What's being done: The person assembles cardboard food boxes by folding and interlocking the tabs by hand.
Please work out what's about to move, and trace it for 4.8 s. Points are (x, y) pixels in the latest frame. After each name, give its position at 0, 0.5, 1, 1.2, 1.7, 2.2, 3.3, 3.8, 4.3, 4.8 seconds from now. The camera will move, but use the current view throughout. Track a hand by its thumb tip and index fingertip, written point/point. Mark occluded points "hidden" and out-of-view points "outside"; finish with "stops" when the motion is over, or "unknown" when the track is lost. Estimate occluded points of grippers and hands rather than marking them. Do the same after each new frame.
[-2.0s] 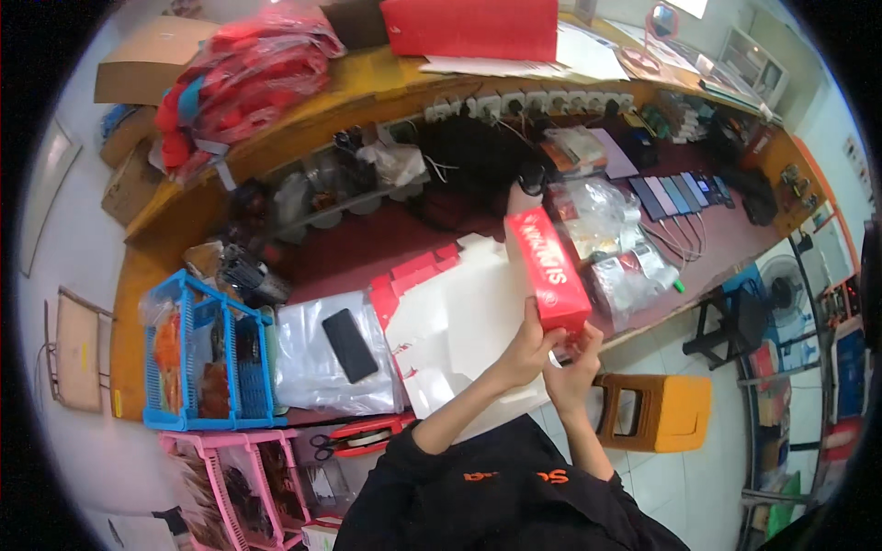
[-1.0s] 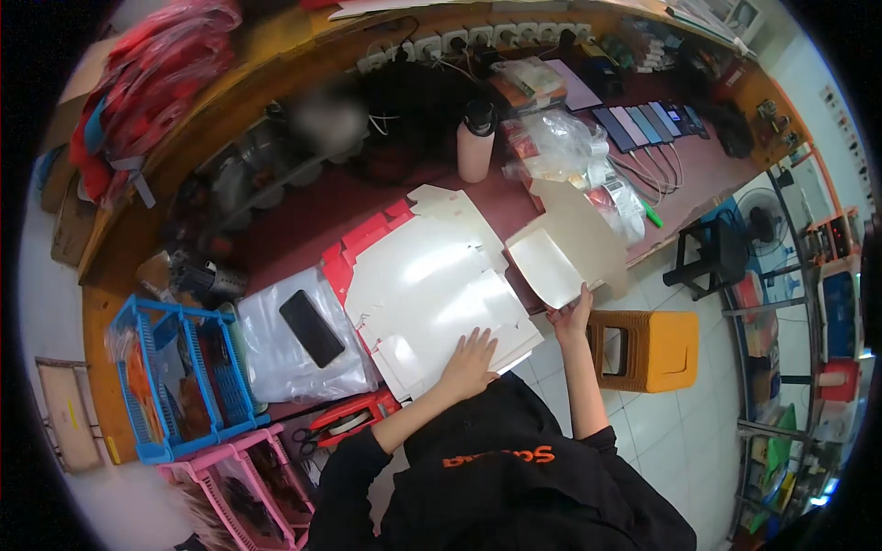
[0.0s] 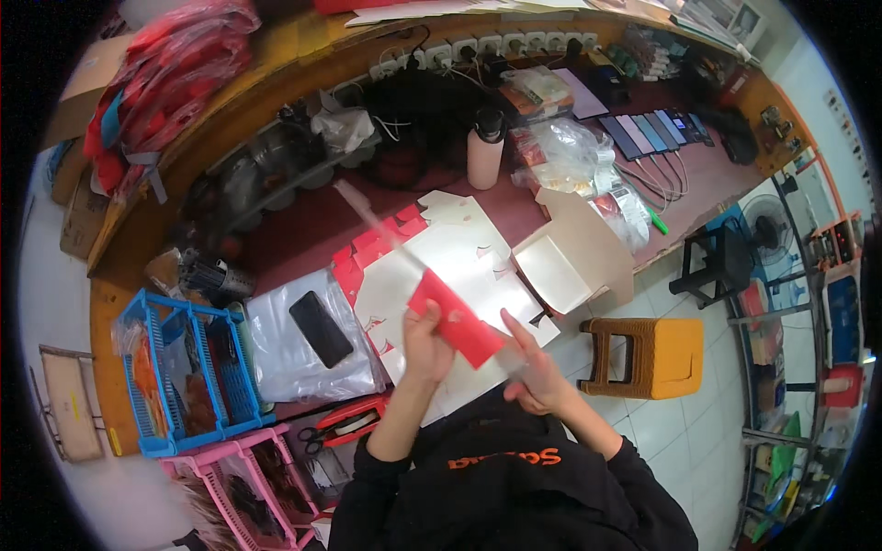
red and white cardboard food box: (571, 258) (571, 258) (571, 258) (571, 258) (571, 258) (571, 258) (571, 258) (580, 267) (562, 323) (553, 311)
red and white cardboard food box: (444, 306) (459, 287) (426, 278) (438, 261) (511, 291) (520, 312) (524, 243) (527, 218) (597, 238) (585, 246)
left hand: (429, 305)/(445, 286) (487, 307)/(491, 290) (461, 307)/(454, 281) (479, 299)/(473, 274) (488, 362)/(504, 317) (510, 287)/(520, 276) (530, 285)/(530, 247) (498, 306)/(503, 291) (588, 255)/(596, 223) (570, 270)/(581, 243)
right hand: (498, 392)/(485, 340) (497, 349)/(503, 314) (500, 335)/(514, 285) (487, 343)/(510, 283) (572, 303)/(569, 280) (537, 321)/(556, 286) (525, 300)/(558, 260) (587, 297)/(582, 281) (592, 325)/(572, 310) (575, 312)/(568, 287)

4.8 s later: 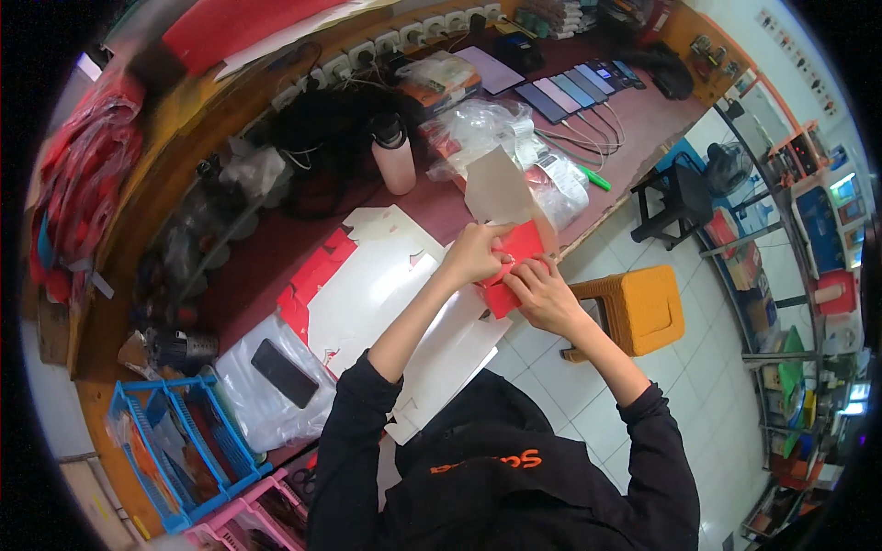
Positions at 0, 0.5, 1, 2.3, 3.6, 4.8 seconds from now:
red and white cardboard food box: (507, 234) (504, 239) (503, 242) (487, 236) stops
red and white cardboard food box: (393, 306) (393, 306) (393, 306) (396, 335) (316, 321) (404, 325)
left hand: (505, 258)/(511, 227) (506, 264)/(507, 230) (512, 269)/(520, 244) (397, 348)/(391, 346) (399, 364)/(394, 332) (399, 414)/(394, 364)
right hand: (521, 300)/(506, 277) (518, 303)/(494, 288) (524, 307)/(501, 286) (453, 339)/(474, 282) (434, 360)/(426, 314) (525, 309)/(497, 275)

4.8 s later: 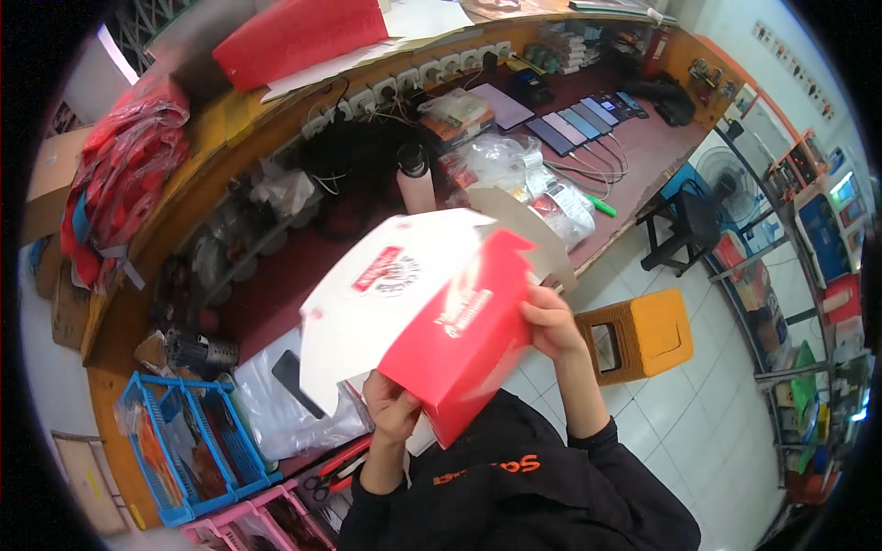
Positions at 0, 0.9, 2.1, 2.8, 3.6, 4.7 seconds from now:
red and white cardboard food box: (531, 227) (531, 227) hidden (521, 319) (500, 307) hidden
red and white cardboard food box: (430, 317) (446, 324) (481, 271) (482, 239) (503, 251) (506, 252)
red and white cardboard food box: (429, 399) (429, 399) (429, 399) (429, 399) (429, 399) (409, 331)
left hand: (421, 400)/(418, 356) (432, 284)/(444, 275) (408, 311)/(421, 286) (479, 251)/(477, 202) (490, 266)/(502, 231) (490, 375)/(485, 347)
right hand: (535, 311)/(510, 283) (479, 358)/(475, 330) (547, 240)/(537, 227) (539, 315)/(521, 307) (514, 310)/(494, 292) (541, 302)/(533, 292)

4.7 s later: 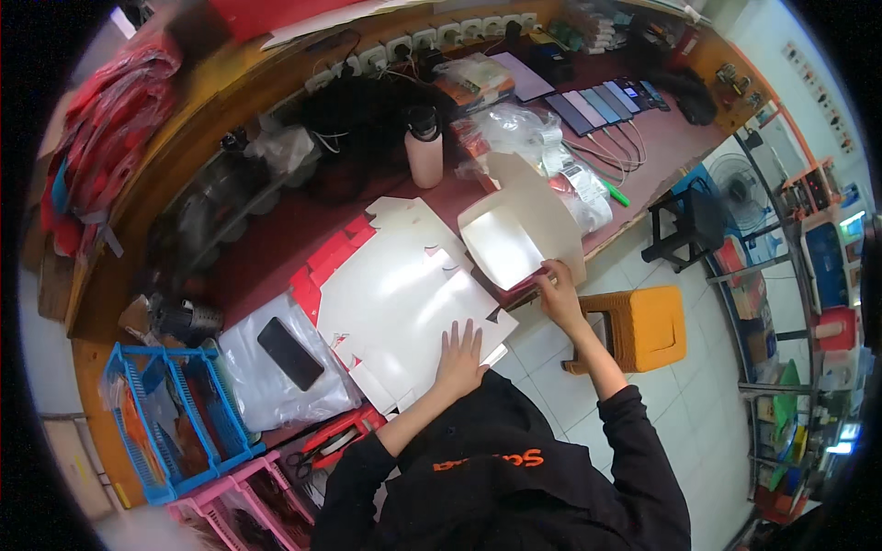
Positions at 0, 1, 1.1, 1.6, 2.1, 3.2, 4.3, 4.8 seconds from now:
red and white cardboard food box: (405, 306) (367, 330) (385, 337) (349, 308) (382, 274) (460, 318) (469, 259) (493, 261)
left hand: (485, 358)/(482, 328) (363, 339)/(367, 310) (368, 332)/(373, 310) (399, 355)/(409, 313) (416, 318)/(403, 280) (469, 273)/(471, 258) (459, 274)/(452, 240) (446, 289)/(467, 259)
right hand: (545, 287)/(539, 276) (427, 436)/(405, 410) (432, 435)/(411, 390) (457, 357)/(452, 304) (452, 338)/(471, 277) (499, 342)/(484, 297) (500, 302)/(524, 260) (538, 248)/(563, 198)

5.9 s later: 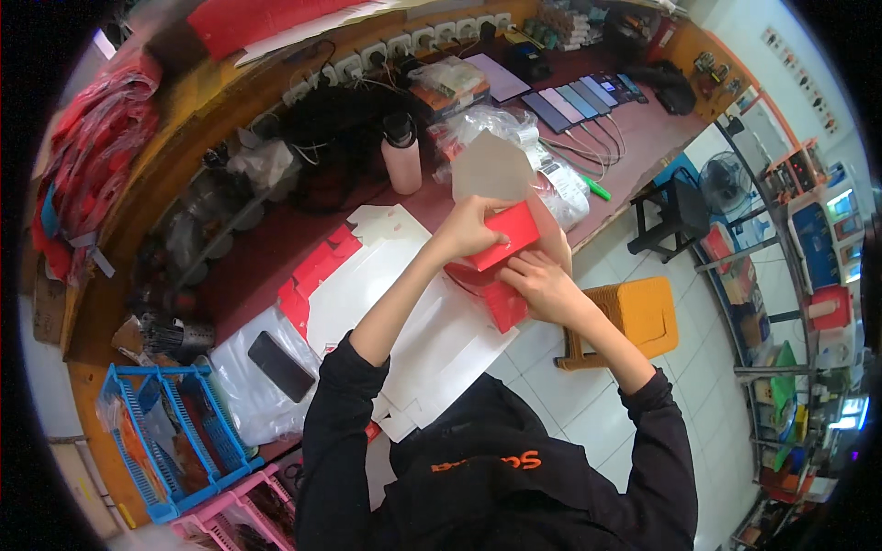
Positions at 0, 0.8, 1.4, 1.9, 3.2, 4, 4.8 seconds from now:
red and white cardboard food box: (499, 218) (498, 235) (518, 240) (509, 233) (537, 229) stops
red and white cardboard food box: (407, 324) (407, 324) (407, 324) (394, 318) (367, 362) (309, 314) (421, 334)
left hand: (505, 242)/(515, 202) (498, 250)/(509, 221) (462, 247)/(456, 220) (465, 369)/(469, 351) (328, 321)/(350, 305) (331, 355)/(324, 318) (394, 341)/(411, 307)
right hand: (526, 298)/(503, 277) (522, 278)/(511, 250) (545, 292)/(551, 287) (523, 300)/(516, 283) (413, 421)/(396, 372) (414, 345)/(409, 299) (489, 303)/(488, 286)

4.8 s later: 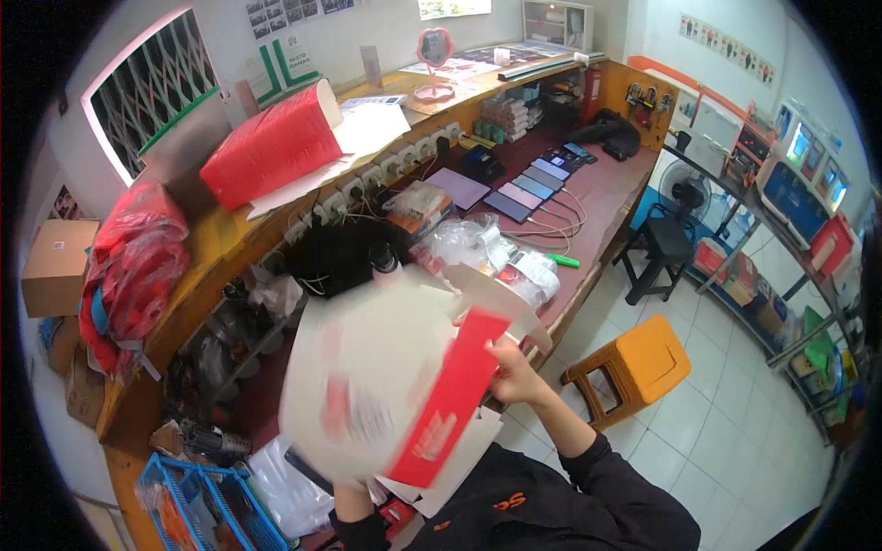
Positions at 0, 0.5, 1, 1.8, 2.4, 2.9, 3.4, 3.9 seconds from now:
red and white cardboard food box: (393, 386) (435, 397) (426, 396) (454, 356) (479, 305) (481, 312) stops
left hand: (403, 422)/(414, 395) (442, 382)/(432, 354) (411, 367)/(410, 348) (423, 397)/(434, 370) (528, 353)/(524, 344) (523, 357)/(524, 321) (522, 363)/(524, 335) (458, 308)/(459, 301)
right hand: (467, 377)/(461, 364) (468, 391)/(456, 351) (449, 409)/(445, 388) (489, 330)/(492, 288) (522, 371)/(514, 364) (526, 375)/(521, 373) (530, 355)/(525, 349) (511, 369)/(505, 352)

